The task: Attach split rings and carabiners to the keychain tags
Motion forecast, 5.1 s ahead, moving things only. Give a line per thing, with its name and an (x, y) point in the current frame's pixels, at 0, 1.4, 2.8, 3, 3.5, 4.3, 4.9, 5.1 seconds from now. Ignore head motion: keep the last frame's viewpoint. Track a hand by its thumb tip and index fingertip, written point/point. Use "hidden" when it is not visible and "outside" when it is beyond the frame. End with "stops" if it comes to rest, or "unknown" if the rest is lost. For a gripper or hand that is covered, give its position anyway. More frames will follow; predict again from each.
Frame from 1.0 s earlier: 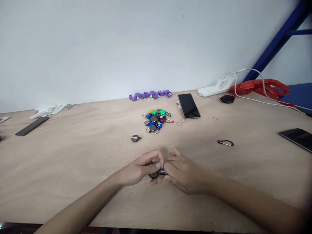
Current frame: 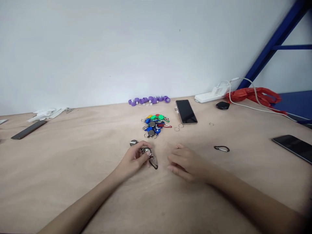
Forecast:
black round badge reel: (146, 152) (161, 173) (163, 171) (163, 171) (162, 171) (164, 170) (163, 167) (164, 165)
black carabiner: (154, 162) (168, 184) (172, 183) (172, 183) (171, 183) (174, 182) (171, 176) (170, 173)
silver split ring: (176, 129) (165, 161) (163, 161) (162, 162) (161, 163) (163, 161) stops
left hand: (154, 151)/(153, 149) (163, 163)/(159, 171) (163, 160)/(158, 167) stops
right hand: (170, 163)/(176, 168) (163, 153)/(167, 160) (168, 162)/(168, 165) (167, 162)/(167, 167) (167, 163)/(167, 171) (167, 159)/(170, 168) (168, 159)/(171, 167) (167, 158)/(172, 167)

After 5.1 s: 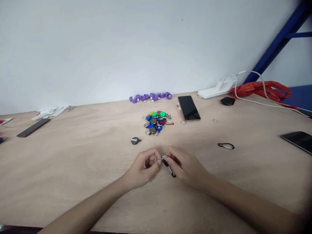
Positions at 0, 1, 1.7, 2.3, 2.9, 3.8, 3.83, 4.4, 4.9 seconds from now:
black round badge reel: (166, 163) (166, 166) (164, 163) (170, 173) (161, 165) (167, 140) (167, 136) (157, 120) (162, 121)
black carabiner: (172, 171) hidden hidden (169, 178) (159, 179) (169, 144) (169, 138) (162, 124) (166, 126)
silver split ring: (164, 158) (169, 164) (167, 163) (171, 163) (173, 158) (163, 128) (162, 126) (156, 110) hidden
left hand: (165, 159)/(158, 165) (168, 168)/(162, 172) (168, 166)/(160, 171) (166, 169)/(166, 155) (165, 157)/(163, 165) (145, 140)/(149, 139) (143, 140)/(146, 138) (139, 141)/(140, 139) (142, 142)/(144, 138)
right hand: (169, 156)/(174, 165) (168, 157)/(174, 167) (170, 158)/(175, 169) (167, 157)/(170, 166) (169, 153)/(173, 162) (161, 125)/(166, 135) (160, 123)/(166, 133) (153, 107)/(156, 111) (179, 142)/(176, 145)

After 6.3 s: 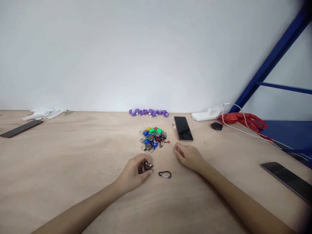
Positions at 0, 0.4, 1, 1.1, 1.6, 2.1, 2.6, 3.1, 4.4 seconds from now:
silver split ring: (175, 148) (159, 169) (160, 164) (159, 163) (160, 169) (155, 170) stops
left hand: (151, 171)/(151, 166) (153, 171)/(152, 162) (152, 168)/(153, 159) (153, 168)/(154, 158) (155, 171)/(152, 167) (154, 171)/(151, 167) (154, 170)/(151, 167) (156, 171)/(151, 170) (154, 173)/(151, 172)
right hand: (177, 152)/(176, 153) (170, 165)/(168, 163) (160, 164)/(164, 167) (160, 164)/(163, 167) (159, 171)/(162, 174) (158, 168)/(159, 179) (158, 170)/(160, 180) (157, 172)/(160, 181) (157, 173)/(155, 178)

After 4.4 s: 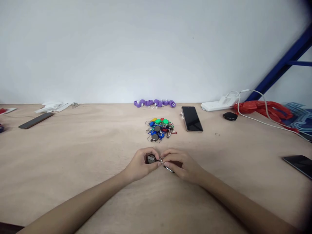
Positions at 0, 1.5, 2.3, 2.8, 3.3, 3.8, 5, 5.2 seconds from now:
black and chrome badge reel: (151, 159) (155, 162) (154, 163) (154, 160) (150, 146) (154, 154) stops
silver split ring: (162, 160) (164, 162) (160, 153) (161, 151) (155, 148) (158, 163) (159, 166) (160, 166)
small metal ring: (217, 135) (217, 135) (217, 135) (217, 135) (217, 135) (218, 134) (212, 135) (201, 137)
left hand: (162, 163)/(159, 162) (167, 165)/(165, 170) (161, 153)/(160, 164) (161, 153)/(160, 159) (153, 146)/(152, 143) (157, 152)/(158, 152) stops
right hand: (165, 163)/(162, 168) (165, 162)/(163, 171) (169, 161)/(156, 150) (170, 158)/(159, 149) (182, 154)/(172, 151) (218, 134)/(220, 135) (214, 136)/(214, 137) (203, 137)/(203, 138)

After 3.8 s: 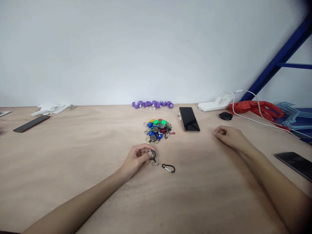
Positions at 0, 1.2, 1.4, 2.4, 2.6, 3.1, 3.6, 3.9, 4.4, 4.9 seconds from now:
black and chrome badge reel: (152, 155) (152, 156) (152, 156) (158, 163) (158, 163) (161, 171) (153, 166) (153, 167) (152, 170) (154, 173)
black carabiner: (169, 168) (169, 168) (169, 168) (169, 168) (168, 168) (167, 168) (166, 168) (168, 166) (168, 161) (165, 163)
silver split ring: (156, 163) (157, 166) (157, 166) (161, 175) (160, 173) (164, 183) (154, 179) (148, 176) (148, 179) (150, 183)
small metal ring: (214, 134) (208, 134) (197, 137) (164, 165) (162, 166) (162, 168) (156, 160) (157, 161) (157, 161) (159, 166)
left hand: (155, 152)/(155, 152) (156, 154)/(156, 154) (156, 154)/(156, 154) (162, 165)/(164, 164) (162, 164)/(164, 166) (167, 172)/(164, 179) (158, 161)/(156, 172) (159, 160)/(156, 171) (159, 159)/(157, 167) (163, 165)/(157, 173)
right hand: (214, 133)/(216, 134) (209, 136)/(210, 137) (199, 137)/(200, 138) (167, 164)/(169, 171) (165, 167)/(168, 176) (164, 167)/(173, 178) (166, 164)/(170, 167) (170, 168)/(172, 168) (167, 164)/(172, 166) (163, 163)/(166, 163)

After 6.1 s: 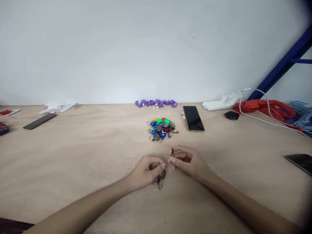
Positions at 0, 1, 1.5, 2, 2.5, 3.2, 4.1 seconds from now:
black and chrome badge reel: (161, 174) (165, 172) (164, 174) (164, 173) (158, 167) (167, 130) (158, 135)
black carabiner: (173, 154) (172, 161) (170, 164) (170, 162) (173, 159) (176, 129) hidden
silver split ring: (159, 185) (161, 183) (160, 186) (161, 187) (150, 177) (162, 137) hidden
pile of colorful keychain reels: (161, 129) (161, 129) (161, 129) (161, 129) (161, 129) (161, 129) (160, 136)
left hand: (170, 163)/(164, 176) (171, 170)/(164, 165) (169, 166)/(163, 168) (167, 163)/(162, 166) (163, 154)/(160, 159) (150, 126)/(149, 128) (165, 143)/(162, 120)
right hand: (168, 160)/(170, 158) (171, 165)/(176, 172) (170, 165)/(173, 175) (172, 163)/(172, 169) (176, 158)/(168, 159) (177, 128)/(171, 128) (163, 125)/(158, 121)

